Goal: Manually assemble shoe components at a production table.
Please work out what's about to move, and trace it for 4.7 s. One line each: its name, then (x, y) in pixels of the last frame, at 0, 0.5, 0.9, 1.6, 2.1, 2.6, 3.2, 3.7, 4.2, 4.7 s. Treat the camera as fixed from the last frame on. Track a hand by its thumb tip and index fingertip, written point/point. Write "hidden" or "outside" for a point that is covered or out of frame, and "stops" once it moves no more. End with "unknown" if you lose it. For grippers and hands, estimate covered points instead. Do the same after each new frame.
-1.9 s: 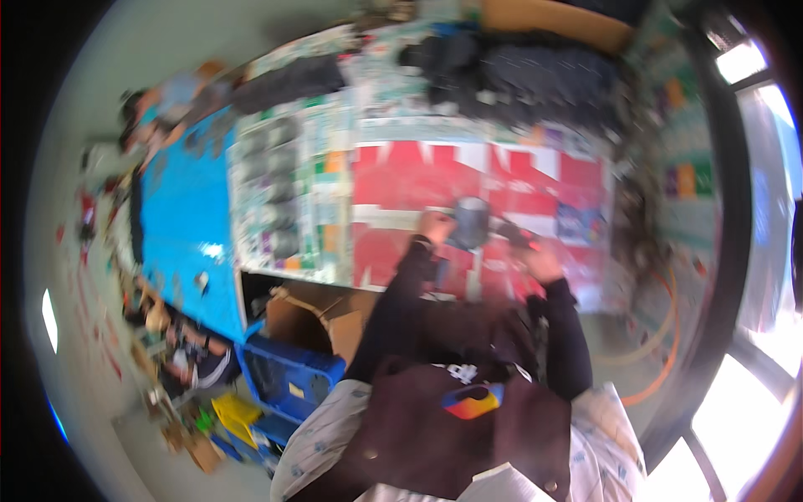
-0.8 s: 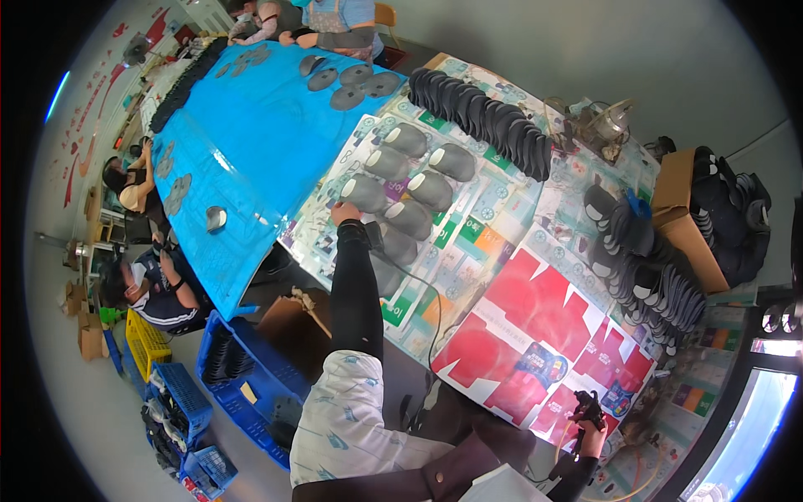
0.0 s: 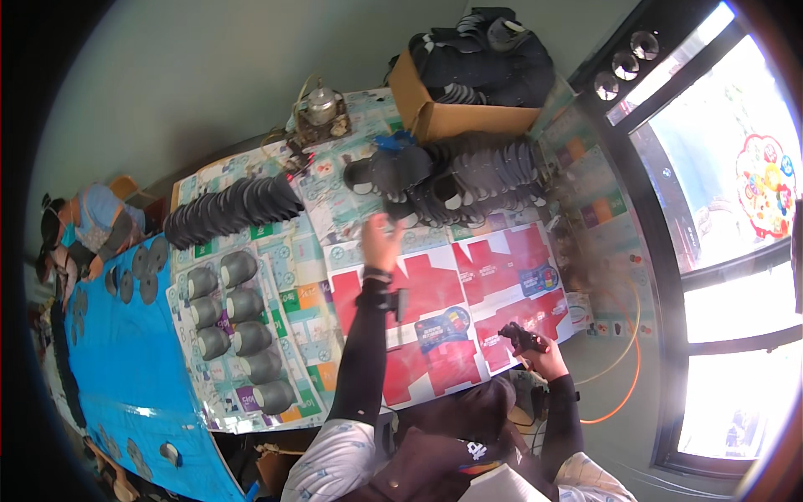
black spray gun: (522, 338) (550, 346) (557, 316) (567, 323) (544, 304) (543, 304) (545, 301) (546, 303) (546, 315) (546, 310)
dark shoe heel piece with white patch: hidden (436, 196) (474, 338) (524, 311) (520, 309) (524, 306) stops
left hand: (399, 222)/(380, 216) (423, 201)/(418, 198) (429, 340)/(423, 330) (496, 304)/(486, 290) (495, 312)/(486, 309) (500, 310)/(492, 308) stops
right hand: (523, 350)/(520, 338) (549, 359)/(546, 347) (561, 328)/(555, 318) (570, 330)/(568, 323) (547, 310)/(544, 304) (547, 307)/(544, 301) (549, 306)/(548, 302) (552, 313)/(548, 306) stops

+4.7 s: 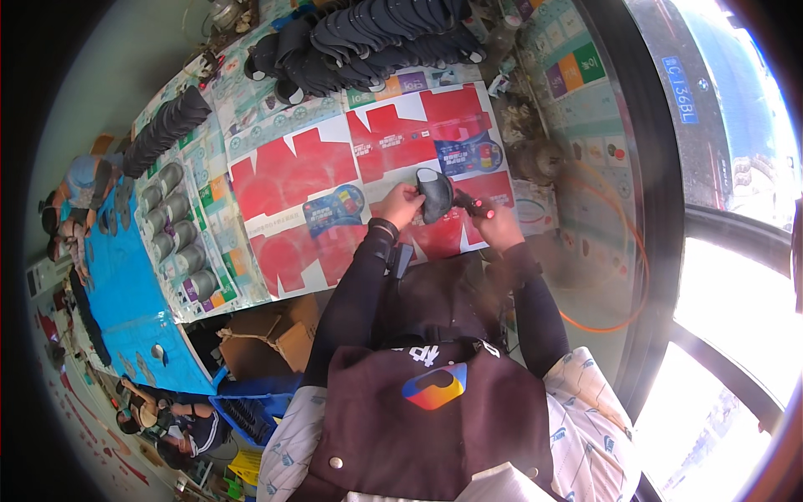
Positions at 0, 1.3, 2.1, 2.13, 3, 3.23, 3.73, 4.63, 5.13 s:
black spray gun: (470, 203) (454, 190) (449, 194) (446, 196) (495, 227) (488, 229) (426, 222) (397, 240) (422, 287)
dark shoe heel piece with white patch: (434, 195) (425, 195) (425, 195) (425, 195) (409, 204) (272, 238) (175, 276) (170, 269) (170, 269)
left hand: (424, 192)/(416, 188) (334, 180)/(331, 177) (376, 181)/(375, 180) (378, 181)/(378, 180) (385, 199)/(381, 201) (264, 241)/(264, 233) (186, 279)/(181, 275) (261, 139)/(253, 131) (320, 42)/(322, 42)
right hand: (473, 214)/(475, 205) (455, 198)/(456, 198) (454, 208)/(454, 199) (452, 208)/(451, 199) (494, 240)/(490, 230) (494, 241)/(484, 230) (431, 234)/(426, 223) (394, 257)/(396, 237) (419, 305)/(421, 284)

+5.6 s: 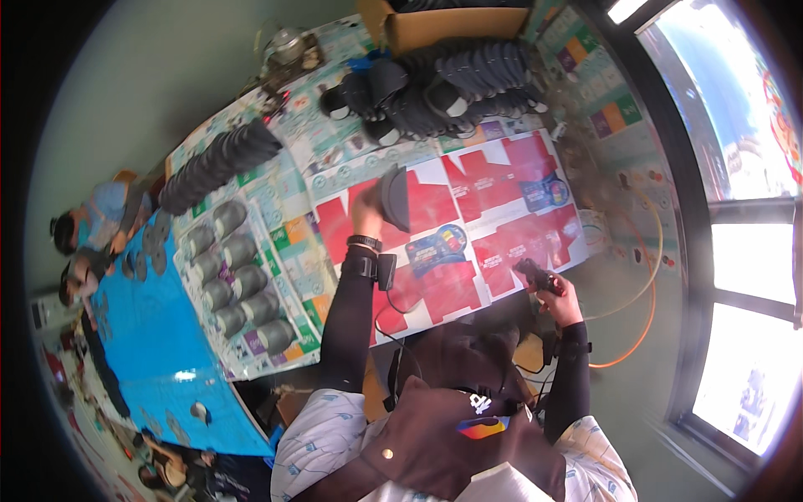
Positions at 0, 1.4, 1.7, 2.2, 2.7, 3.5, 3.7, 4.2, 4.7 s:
black spray gun: (537, 276) (522, 250) (497, 251) (495, 240) (502, 243) (500, 259) (499, 262) (505, 251) (493, 236)
dark shoe heel piece with white patch: (395, 198) (468, 246) (466, 249) (468, 249) (468, 250) (467, 249) (468, 250) (472, 249) (465, 250)
dark shoe heel piece with white patch: (393, 196) (357, 246) stops
left hand: (378, 185)/(379, 183) (446, 247)/(438, 243) (443, 249)/(437, 245) (448, 249)/(441, 246) (451, 250)/(443, 245) (447, 251)/(441, 247) (448, 250)/(442, 248) (458, 248)/(443, 247) (437, 257)/(425, 253)
right hand: (539, 291)/(535, 273) (526, 262)/(519, 246) (504, 256)/(500, 247) (503, 245)/(503, 242) (511, 246)/(509, 242) (507, 265)/(501, 254) (506, 268)/(500, 260) (513, 254)/(512, 250) (498, 249)/(492, 246)

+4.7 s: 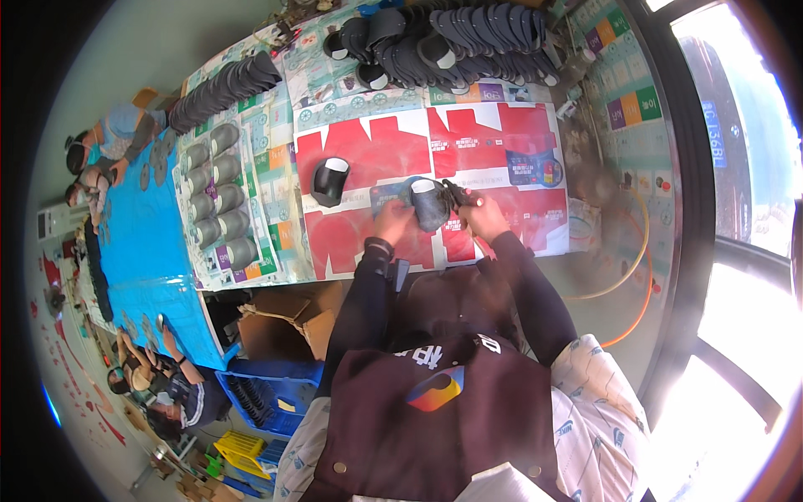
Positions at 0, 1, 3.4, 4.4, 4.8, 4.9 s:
black spray gun: (460, 196) (454, 202) (431, 219) (436, 226) (415, 199) (415, 204)
dark shoe heel piece with white patch: (429, 203) (154, 273) stops
dark shoe heel piece with white patch: (330, 182) (330, 182) (330, 182) (399, 203) stops
printed card sheet with colored squares: (218, 202) (218, 202) (210, 204) (127, 264) stops
left hand: (410, 207)/(400, 201) (370, 216)/(370, 217) (211, 276)/(213, 273) (393, 203)/(385, 197) stops
right hand: (460, 210)/(458, 207) (460, 212)/(457, 212) (434, 235)/(428, 223) (435, 239)/(440, 226) (421, 206)/(422, 201) (420, 207)/(422, 203)

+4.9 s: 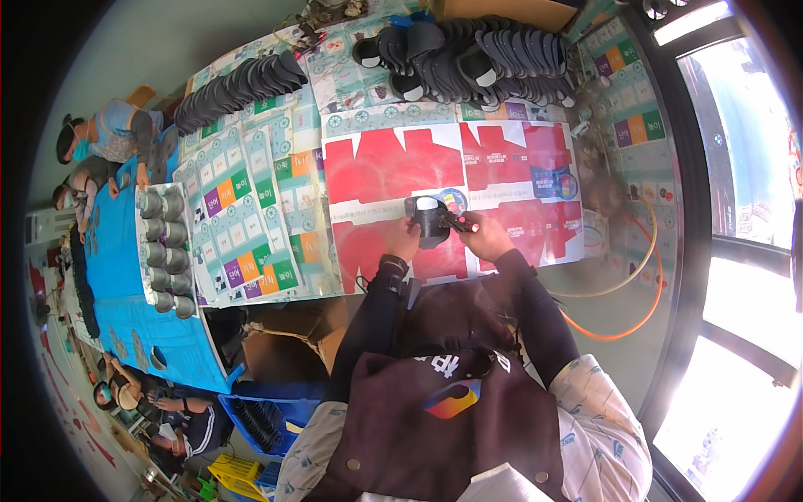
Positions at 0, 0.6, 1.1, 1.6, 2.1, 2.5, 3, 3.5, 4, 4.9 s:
black spray gun: (457, 222) (470, 216) (462, 233) (466, 237) (472, 229) (463, 225) (465, 208) (458, 211) (459, 220) (513, 230)
dark shoe heel piece with white patch: (429, 221) (431, 219) (429, 220) (431, 219) (431, 220) (431, 220) (437, 219) (437, 219) (437, 219) (337, 175)
left hand: (415, 222)/(410, 217) (422, 219)/(415, 215) (414, 216)/(413, 214) (417, 215)/(416, 213) (425, 216)/(418, 215) (421, 217)/(410, 213) (342, 249)/(342, 248) (372, 225)/(372, 223) (390, 211)/(388, 211) (321, 190)/(322, 189)
right hand: (464, 225)/(463, 221) (476, 223)/(476, 219) (467, 236)/(463, 226) (468, 241)/(469, 234) (480, 234)/(479, 231) (467, 239)/(466, 233) (467, 220)/(469, 227) (463, 223)/(461, 224) (465, 231)/(460, 225) (515, 243)/(505, 232)

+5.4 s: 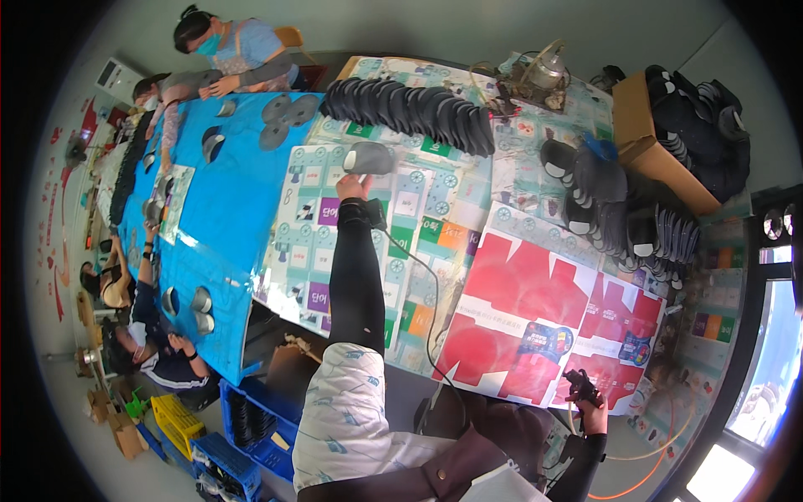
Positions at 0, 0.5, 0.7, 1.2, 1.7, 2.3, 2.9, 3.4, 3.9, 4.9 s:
black spray gun: (582, 388) (585, 393) (581, 399) (578, 426) (585, 419) (590, 417) (606, 400) (615, 388) (591, 398) (561, 377)
small stack of dark heel pieces: (562, 161) (562, 161) (562, 161) (570, 160) (551, 207) (544, 203) (558, 204) stops
dark shoe heel piece with white patch: hidden hidden hidden hidden hidden (530, 193) (534, 200) (434, 423) (526, 355) (526, 354)
left hand: (365, 174)/(363, 168) (464, 182)/(460, 172) (564, 177)/(550, 160) (588, 171)/(561, 155) (538, 207)/(554, 189) (551, 201)/(535, 196) (556, 213)/(535, 188) (426, 413)/(435, 404) (520, 348)/(518, 341) (521, 350)/(515, 345)
right hand: (582, 399)/(578, 384) (576, 398)/(577, 386) (577, 411)/(581, 397) (571, 435)/(577, 421) (580, 428)/(585, 413) (584, 429)/(588, 415) (602, 409)/(603, 397) (613, 394)/(612, 383) (588, 405)/(586, 395) (564, 387)/(565, 378)

